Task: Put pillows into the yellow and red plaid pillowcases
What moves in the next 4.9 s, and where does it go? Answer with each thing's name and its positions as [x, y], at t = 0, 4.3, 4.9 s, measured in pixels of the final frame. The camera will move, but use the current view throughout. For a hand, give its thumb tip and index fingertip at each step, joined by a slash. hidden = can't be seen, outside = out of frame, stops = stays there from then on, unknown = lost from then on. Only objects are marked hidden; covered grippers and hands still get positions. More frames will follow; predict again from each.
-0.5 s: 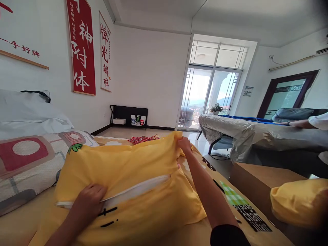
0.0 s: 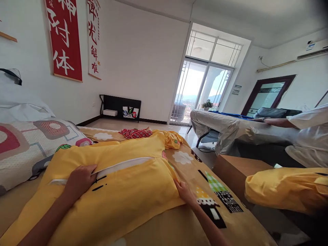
right hand: [176, 180]/[174, 188] [192, 220]/[195, 229] unknown

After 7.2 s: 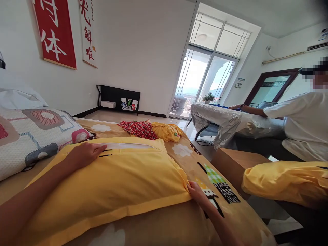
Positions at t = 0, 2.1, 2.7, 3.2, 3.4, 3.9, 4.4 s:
yellow pillowcase with white pillow inside: [115, 178] [120, 179] [120, 180] [188, 165] [129, 151] [88, 144] [118, 147]
left hand: [104, 145]/[101, 153] [74, 159]/[73, 163] [88, 152]/[84, 160] [92, 75]/[82, 83] [109, 24]/[105, 46] [173, 157]/[163, 155] [134, 161]/[146, 155]
right hand: [181, 181]/[186, 190] [198, 173]/[197, 169] [176, 140]/[176, 151] [178, 178]/[178, 166] unknown

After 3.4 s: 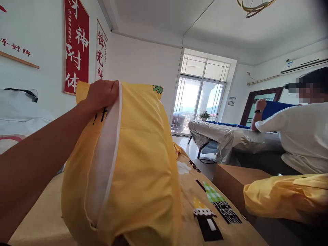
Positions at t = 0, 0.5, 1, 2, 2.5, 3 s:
yellow pillowcase with white pillow inside: [126, 164] [95, 157] [117, 162] [112, 219] [112, 214] [124, 207]
left hand: [117, 85]/[114, 93] [161, 168]/[154, 167] [130, 174]/[140, 168] [89, 168]/[90, 169] [139, 188]/[144, 182] [157, 185]/[154, 183]

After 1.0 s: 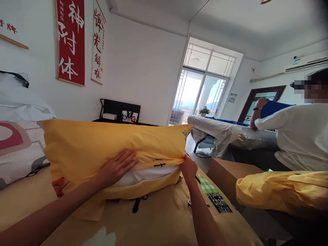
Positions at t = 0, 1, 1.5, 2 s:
yellow pillowcase with white pillow inside: [115, 154] [109, 207] [110, 203] [122, 197]
left hand: [128, 166]/[139, 161] [86, 158]/[87, 160] [137, 179]/[142, 174] [155, 177]/[152, 175]
right hand: [183, 161]/[181, 159] [158, 173]/[159, 169] [158, 169]/[156, 170] [163, 161]/[158, 161]

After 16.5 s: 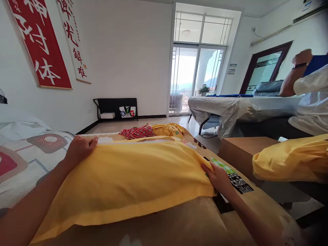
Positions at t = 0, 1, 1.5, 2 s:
yellow pillowcase with white pillow inside: [136, 178] [135, 183] [136, 185] [138, 184]
left hand: [101, 142]/[96, 152] [125, 155]/[123, 148] [115, 162]/[118, 157] unknown
right hand: [200, 167]/[199, 172] [146, 154]/[149, 147] [158, 155]/[157, 152] [181, 143]/[178, 143]

